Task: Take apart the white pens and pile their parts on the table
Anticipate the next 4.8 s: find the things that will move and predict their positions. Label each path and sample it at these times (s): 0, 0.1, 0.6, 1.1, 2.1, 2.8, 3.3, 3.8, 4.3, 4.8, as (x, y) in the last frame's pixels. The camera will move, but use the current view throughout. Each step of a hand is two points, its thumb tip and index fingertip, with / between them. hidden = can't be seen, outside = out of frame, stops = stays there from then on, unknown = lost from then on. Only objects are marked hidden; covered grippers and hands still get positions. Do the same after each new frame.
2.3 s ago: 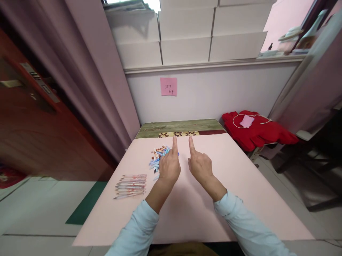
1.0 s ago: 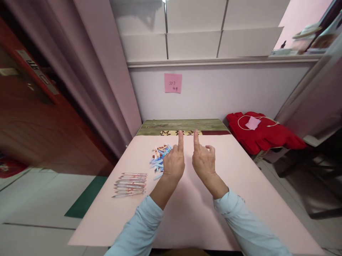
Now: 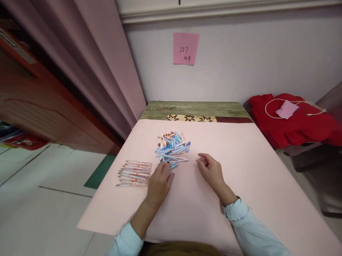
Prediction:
left hand: (172, 173)/(173, 166) (170, 170)/(170, 164) (176, 169)/(175, 157) (181, 167)/(173, 151) (168, 138)/(169, 138) (168, 134)/(170, 133) (170, 135)/(170, 135) (178, 140)/(176, 134) (175, 144)/(176, 140) (197, 172)/(197, 172)
right hand: (199, 160)/(199, 155) (199, 161)/(198, 156) (181, 132)/(181, 130) (165, 137)/(167, 135) (180, 139)/(178, 137) (178, 136)/(177, 137) (186, 136)/(182, 137) (188, 142)/(185, 143) (193, 144)/(192, 146) (205, 153)/(202, 154)

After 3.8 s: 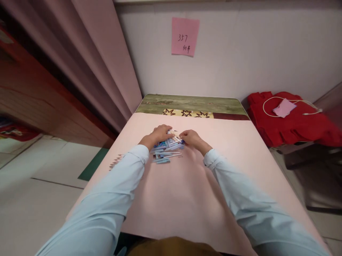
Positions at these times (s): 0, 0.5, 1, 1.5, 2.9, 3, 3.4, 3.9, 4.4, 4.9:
left hand: (173, 135)/(172, 129) (169, 140)/(170, 135) (190, 168)/(190, 168) (165, 164)/(166, 165) (187, 126)/(197, 149) (187, 130)/(195, 150) (157, 159)/(158, 160) (167, 142)/(168, 142) (163, 143)/(164, 144) (164, 155)/(166, 155)
right hand: (183, 138)/(180, 139) (188, 140)/(187, 142) (199, 150)/(197, 150) (191, 152)/(190, 153) unknown

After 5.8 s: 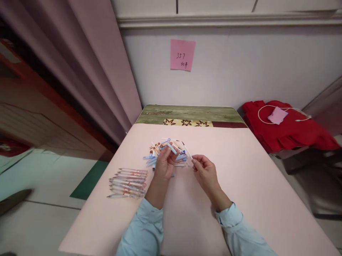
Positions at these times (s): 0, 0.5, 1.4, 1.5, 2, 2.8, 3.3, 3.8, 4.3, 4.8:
light blue pen barrel: (172, 149) (167, 146) (171, 148) (172, 148) (174, 149) (183, 153) (183, 153) (159, 145) (167, 147) (174, 148)
white ink refill: (189, 155) (189, 158) (189, 158) (189, 158) (190, 161) (192, 162) (193, 161) (190, 159) (188, 157) (186, 155)
left hand: (172, 147)/(171, 144) (167, 147)/(166, 144) (172, 147)/(170, 144) (173, 148)/(171, 145) (174, 148)/(172, 147) (185, 154)/(183, 151) (185, 153)/(186, 154) (154, 144)/(156, 145) (163, 145)/(165, 146) (175, 147)/(176, 148)
right hand: (194, 160)/(193, 158) (200, 164)/(196, 162) (200, 164)/(196, 161) (200, 164)/(196, 161) (197, 167)/(199, 158) (196, 164)/(198, 159) (195, 163)/(198, 158) (195, 163)/(193, 162) (191, 165)/(191, 166) (196, 161)/(194, 163)

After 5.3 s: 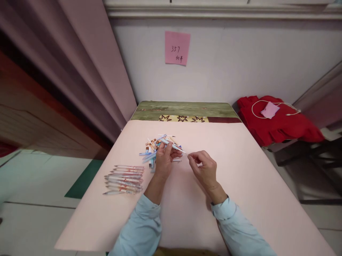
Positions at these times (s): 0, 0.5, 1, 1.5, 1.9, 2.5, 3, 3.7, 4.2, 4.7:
light blue pen barrel: (172, 145) (171, 144) (155, 142) (150, 142) (148, 142) (174, 152) (201, 178) (192, 178) (176, 185) (144, 187)
left hand: (172, 143)/(172, 144) (172, 143)/(172, 143) (150, 140)/(154, 141) (145, 141)/(149, 140) (143, 141)/(147, 140) (175, 150)/(179, 152) (206, 175)/(201, 171) (195, 166)/(197, 169) (178, 175)/(180, 178) (142, 175)/(147, 175)
right hand: (191, 157)/(190, 158) (193, 157)/(191, 158) (187, 162)/(186, 163) (183, 157)/(181, 156) (184, 158)/(182, 157) (187, 157)/(186, 151) (197, 158)/(193, 164) (194, 160)/(191, 161) (185, 164)/(181, 161) (166, 173)/(165, 173)

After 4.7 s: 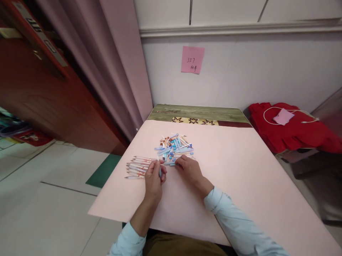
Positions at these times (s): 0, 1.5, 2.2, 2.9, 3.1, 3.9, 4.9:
light blue pen barrel: (160, 171) (186, 145) (189, 148) (193, 151) (192, 151) (195, 149) (197, 152)
light blue pen grip section: (173, 164) (200, 141) (196, 143) (202, 144) (201, 144) (209, 142) (208, 143)
left hand: (160, 160)/(163, 163) (188, 137)/(189, 140) (191, 139)/(193, 142) (195, 143)/(197, 141) (195, 143)/(197, 141) (199, 147)/(202, 145) (201, 149)/(203, 146)
right hand: (178, 165)/(176, 165) (204, 141)/(203, 142) (197, 148)/(196, 147) (207, 144)/(206, 145) (205, 145)/(205, 145) (215, 139)/(214, 141) (212, 140)/(212, 139)

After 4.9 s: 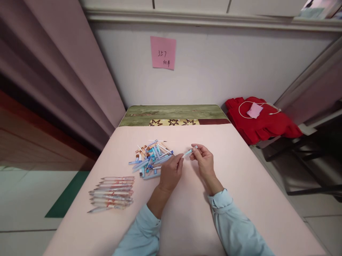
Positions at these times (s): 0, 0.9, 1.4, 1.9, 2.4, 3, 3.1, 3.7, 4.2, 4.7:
light blue pen grip section: (189, 152) (191, 150) (196, 149) (189, 152) (192, 154) (189, 152) (187, 153) stops
left hand: (183, 160)/(185, 155) (186, 161)/(187, 156) (180, 158)/(181, 159) (180, 158)/(182, 158) (183, 160)/(185, 159) (186, 158)/(186, 157) (186, 159)/(186, 158) (185, 160)/(186, 162) (186, 162)/(185, 159) (186, 161)/(185, 159)
right hand: (193, 148)/(193, 145) (190, 151)/(191, 145) (197, 147)/(191, 145) (191, 152)/(190, 154) (190, 153)/(190, 152) (186, 154)/(186, 153) (189, 152)/(187, 151) (189, 153)/(185, 152) (187, 154)/(186, 156) (187, 155)/(181, 153)

